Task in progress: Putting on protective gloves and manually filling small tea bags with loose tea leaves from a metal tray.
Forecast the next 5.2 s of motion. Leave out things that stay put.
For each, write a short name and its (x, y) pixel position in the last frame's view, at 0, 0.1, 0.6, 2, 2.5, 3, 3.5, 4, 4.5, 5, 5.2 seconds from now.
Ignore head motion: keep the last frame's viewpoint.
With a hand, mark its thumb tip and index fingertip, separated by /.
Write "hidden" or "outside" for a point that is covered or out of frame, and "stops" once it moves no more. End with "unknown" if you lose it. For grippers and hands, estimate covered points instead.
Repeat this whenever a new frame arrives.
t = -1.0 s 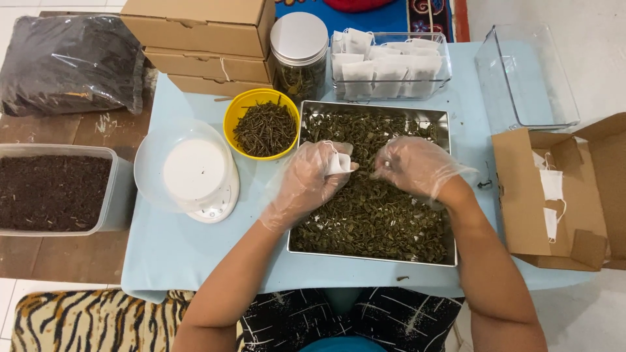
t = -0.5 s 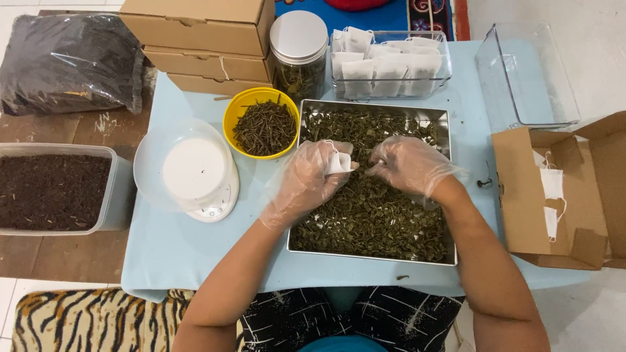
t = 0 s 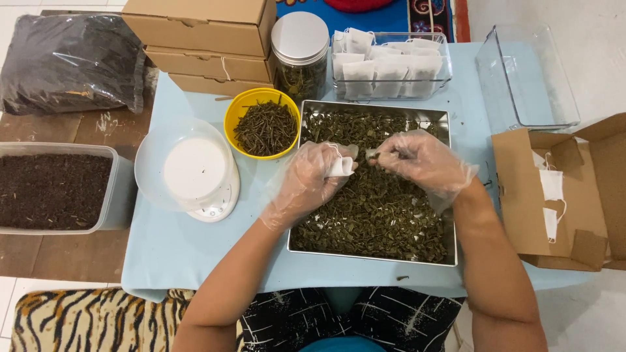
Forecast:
small white drawstring tea bag: (340, 167) (343, 172) (343, 176) (347, 186) (347, 185) (278, 127) (286, 133) (329, 157) stops
left hand: (348, 164)/(342, 165) (355, 170)/(344, 170) (356, 175)/(347, 167) (350, 174)/(346, 167) (351, 175)/(357, 172) (290, 123)/(284, 123) (298, 121)/(288, 115) (343, 157)/(338, 154) (343, 156)/(339, 150) stops
right hand: (380, 158)/(376, 162) (378, 165)/(375, 166) (375, 173)/(369, 171) (368, 184)/(360, 181) (369, 187)/(359, 179) (377, 161)/(366, 153) (388, 142)/(384, 138) (381, 181)/(378, 178) (395, 176)/(387, 177) (369, 182)/(367, 178) (381, 166)/(374, 168)

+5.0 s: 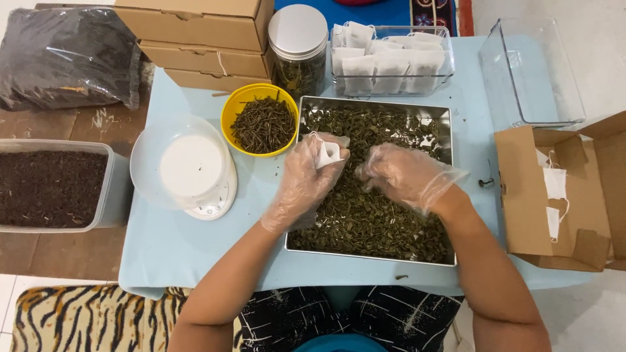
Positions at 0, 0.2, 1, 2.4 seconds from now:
small white drawstring tea bag: (329, 154) (329, 153) (337, 161) (354, 181)
left hand: (342, 152)/(341, 147) (344, 150)/(342, 145) (348, 154)/(342, 156) (360, 168)/(360, 163)
right hand: (370, 179)/(367, 175) (382, 163)/(375, 165) (384, 159)/(371, 152) (374, 173)/(365, 172)

